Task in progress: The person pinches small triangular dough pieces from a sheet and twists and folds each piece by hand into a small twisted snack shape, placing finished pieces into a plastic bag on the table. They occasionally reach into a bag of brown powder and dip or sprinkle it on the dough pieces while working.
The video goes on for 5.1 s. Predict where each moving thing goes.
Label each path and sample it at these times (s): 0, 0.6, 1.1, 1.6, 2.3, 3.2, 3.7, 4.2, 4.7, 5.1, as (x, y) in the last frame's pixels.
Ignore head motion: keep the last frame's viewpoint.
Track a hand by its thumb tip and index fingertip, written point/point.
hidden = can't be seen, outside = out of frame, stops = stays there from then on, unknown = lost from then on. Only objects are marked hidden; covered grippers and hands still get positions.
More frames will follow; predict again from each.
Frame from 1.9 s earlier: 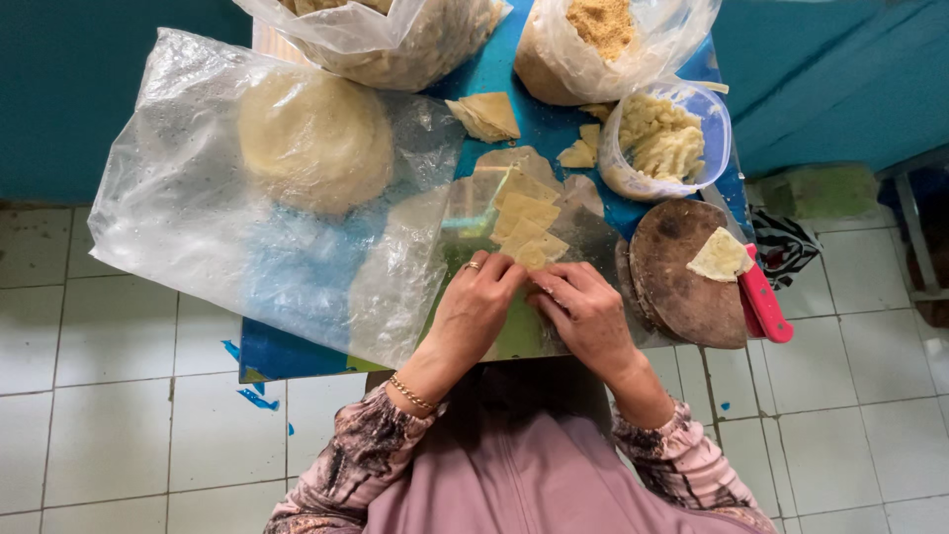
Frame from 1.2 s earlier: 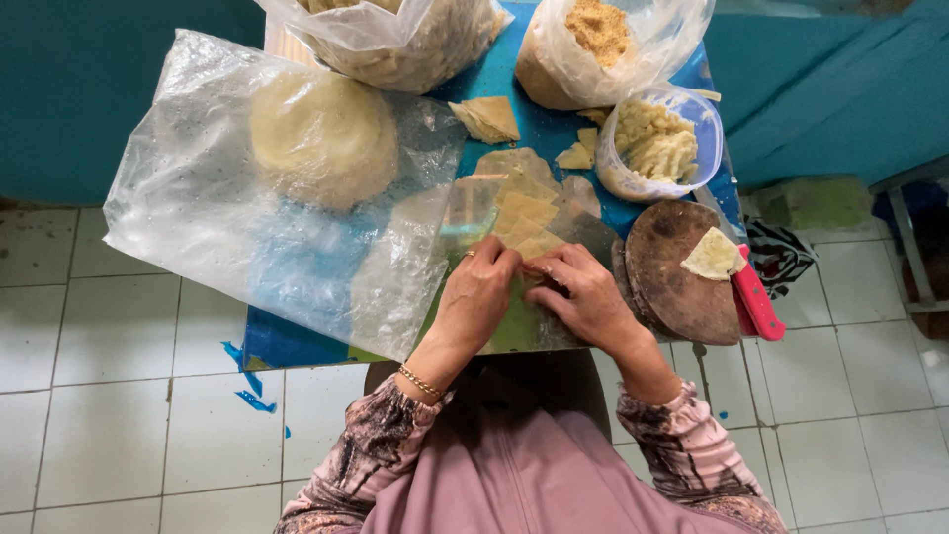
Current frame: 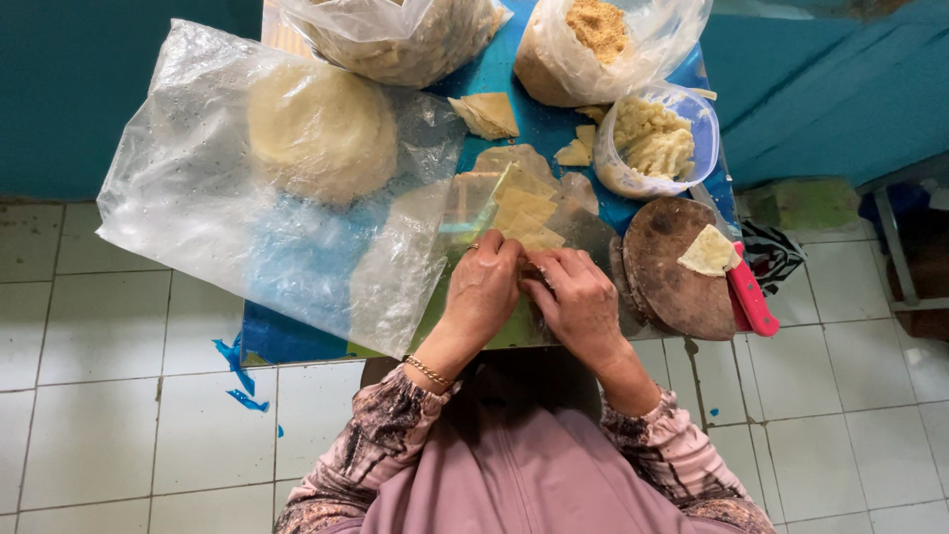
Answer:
small dough wrapper: hidden (528, 300) (528, 298) (530, 303) (529, 303) (525, 299) (520, 295) (539, 237) hidden hidden
left hand: (514, 265)/(516, 260) (514, 316)/(515, 318) (512, 315)/(515, 310) (519, 317)/(521, 315) (519, 318)/(522, 314) (516, 304)/(516, 293) (516, 300)/(514, 289) (498, 283)/(501, 261) (498, 288)/(504, 273) (506, 282)/(516, 260)
right hand: (530, 281)/(533, 261) (535, 316)/(539, 310) (531, 321)/(532, 316) (660, 194)/(671, 170) (647, 193)/(647, 178) (535, 313)/(538, 305) (535, 301)/(533, 290) (539, 248)/(536, 226) unknown

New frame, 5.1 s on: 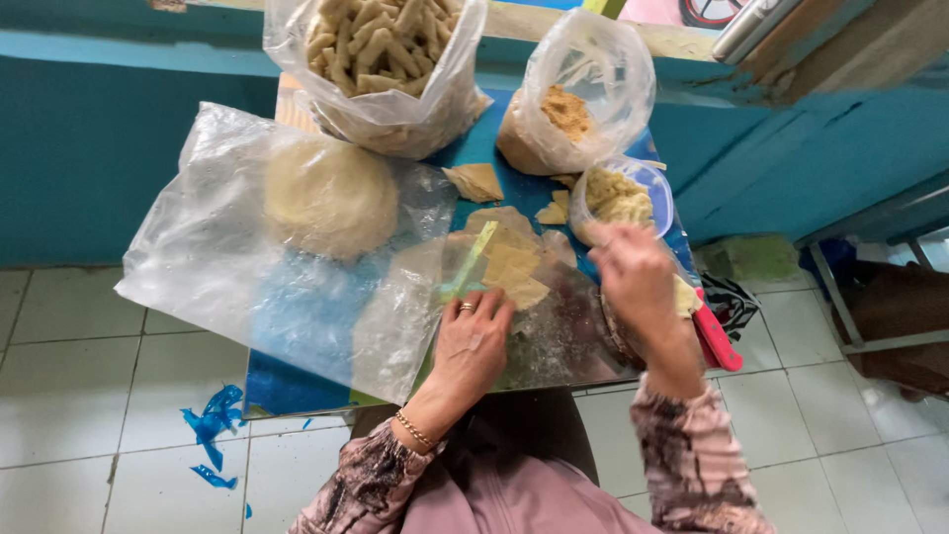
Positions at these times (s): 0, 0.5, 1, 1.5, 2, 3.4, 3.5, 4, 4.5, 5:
small pale plastic spoon: hidden hidden hidden hidden hidden hidden hidden (563, 119) (583, 119) (569, 123)
left hand: (498, 329)/(507, 308) (500, 330)/(505, 305) (502, 323)/(498, 292) (505, 326)/(499, 291) (504, 326)/(499, 292) (501, 328)/(497, 295) (500, 329)/(497, 295) (499, 330)/(497, 297) (499, 329)/(498, 300) (501, 329)/(501, 303)
right hand: (587, 259)/(585, 236) (607, 237)/(611, 230) (576, 256)/(556, 239) (553, 288)/(529, 266) (544, 268)/(512, 238) (563, 127)/(579, 127) (558, 135)/(573, 136) (582, 118)/(586, 121) (598, 116)/(598, 117) (575, 113)/(574, 115)

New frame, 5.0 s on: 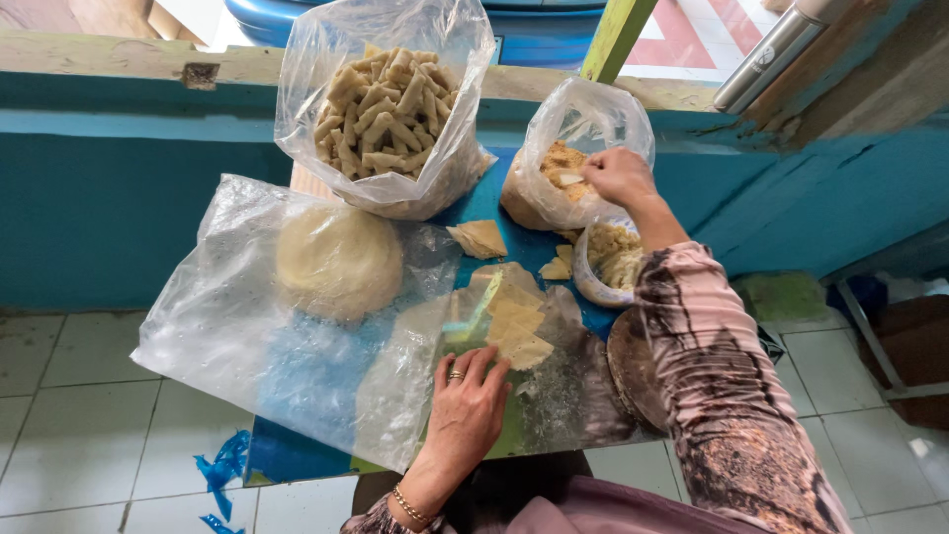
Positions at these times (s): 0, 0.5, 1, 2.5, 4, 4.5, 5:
small pale plastic spoon: (572, 178) (601, 175) (599, 182) (530, 333) (585, 185) stops
left hand: (505, 388)/(505, 362) (504, 387)/(504, 363) (504, 387)/(504, 364) (506, 371)/(522, 341) (497, 357)/(492, 354) (510, 362)/(514, 347) (499, 351)/(507, 344)
right hand: (578, 169)/(578, 170) (610, 169)/(614, 169) (609, 179)/(610, 179) (562, 340)/(546, 327) (539, 347)/(545, 342) (542, 362)/(544, 338) (522, 357)/(518, 340)

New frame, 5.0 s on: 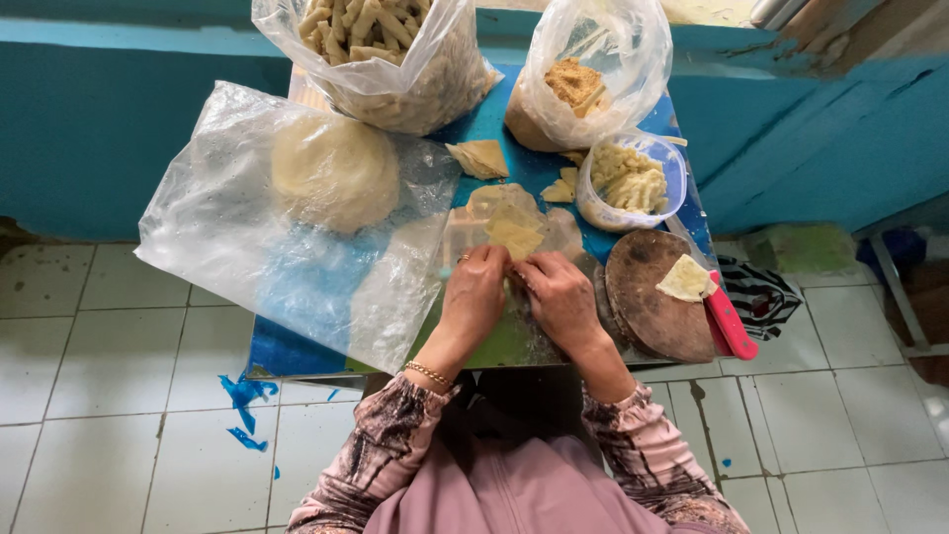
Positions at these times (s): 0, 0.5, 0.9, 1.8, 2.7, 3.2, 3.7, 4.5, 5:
small dough wrapper: (513, 273) (513, 266) (513, 283) (510, 312) (513, 308) (506, 306) (500, 289) hidden hidden
left hand: (496, 273)/(504, 266) (502, 265)/(504, 264) (500, 283)/(506, 284) (506, 332)/(506, 326) (503, 321)/(503, 314) (499, 321)/(505, 306) (485, 300)/(491, 277) (497, 249)/(487, 240) (507, 219)/(504, 208)
right hand: (518, 278)/(514, 261) (520, 268)/(516, 261) (522, 286)/(522, 280) (527, 332)/(521, 318) (520, 325)/(523, 316) (523, 320)/(522, 308) (513, 305)/(509, 276) (565, 209)/(566, 198) (616, 214)/(622, 201)

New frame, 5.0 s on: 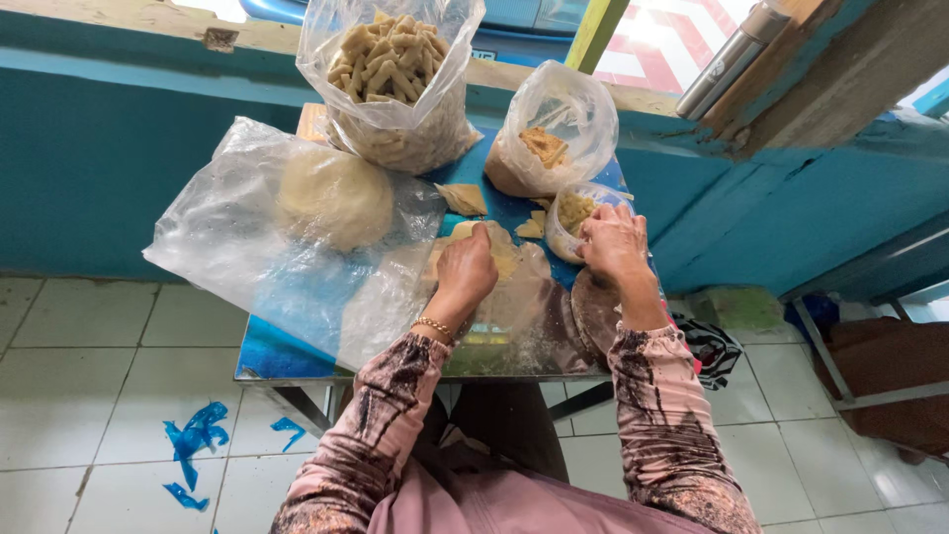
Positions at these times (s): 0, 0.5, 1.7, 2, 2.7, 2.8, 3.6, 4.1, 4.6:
small dough wrapper: (500, 258) (502, 301) (484, 310) stops
small pale plastic spoon: (553, 156) (553, 156) (553, 156) (553, 156) (556, 163) (553, 162) (572, 155) (578, 163) (524, 279)
left hand: (485, 250)/(482, 240) (492, 285)/(492, 280) (450, 343)/(455, 319) (452, 344)/(459, 321) (462, 341)/(470, 319) (461, 343)/(469, 325) (462, 342)/(469, 328) (463, 340)/(468, 328) (459, 322)/(462, 311)
right hand: (578, 252)/(583, 241) (570, 282)/(561, 258) (587, 260)/(585, 230) (584, 270)/(583, 251) (567, 151)/(567, 154) (564, 148)/(561, 153) (588, 139)/(590, 145) (595, 153)/(592, 160) (556, 263)/(551, 265)

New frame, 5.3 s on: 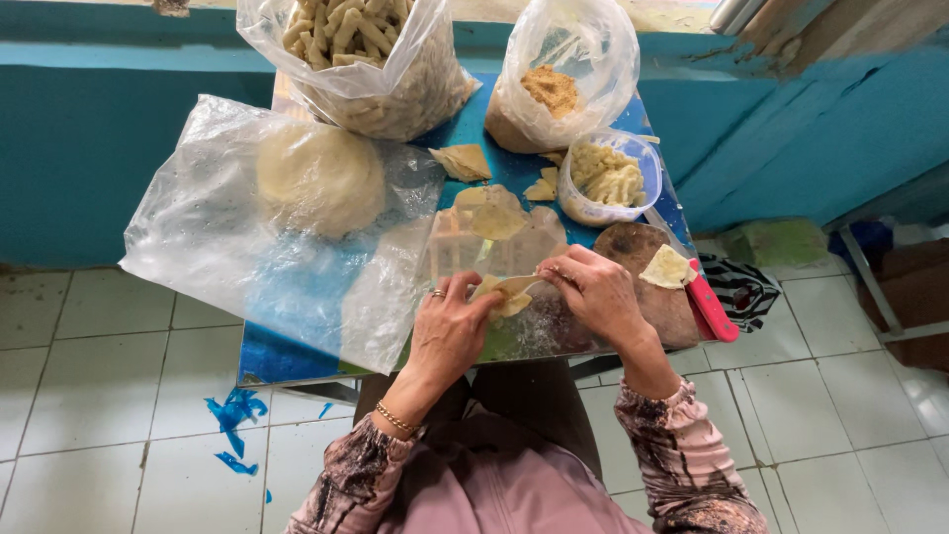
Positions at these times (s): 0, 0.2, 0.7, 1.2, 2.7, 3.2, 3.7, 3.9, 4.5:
small pale plastic spoon: (519, 282) (520, 282) (580, 193) hidden hidden hidden hidden hidden hidden
left hand: (485, 312)/(497, 294) (483, 317)/(498, 294) (473, 314)/(482, 299) (467, 324)/(465, 306) (487, 306)/(479, 297) (482, 312)/(489, 304) (486, 288)/(482, 281) (487, 297)/(487, 291) (486, 291)/(487, 287)
right hand: (545, 272)/(543, 269) (546, 276)/(545, 272) (615, 184)/(607, 192) (559, 119)/(560, 93) (516, 317)/(514, 298) (505, 319)/(501, 300) (505, 300)/(503, 290) (501, 306)/(501, 295) (499, 294)/(500, 288)

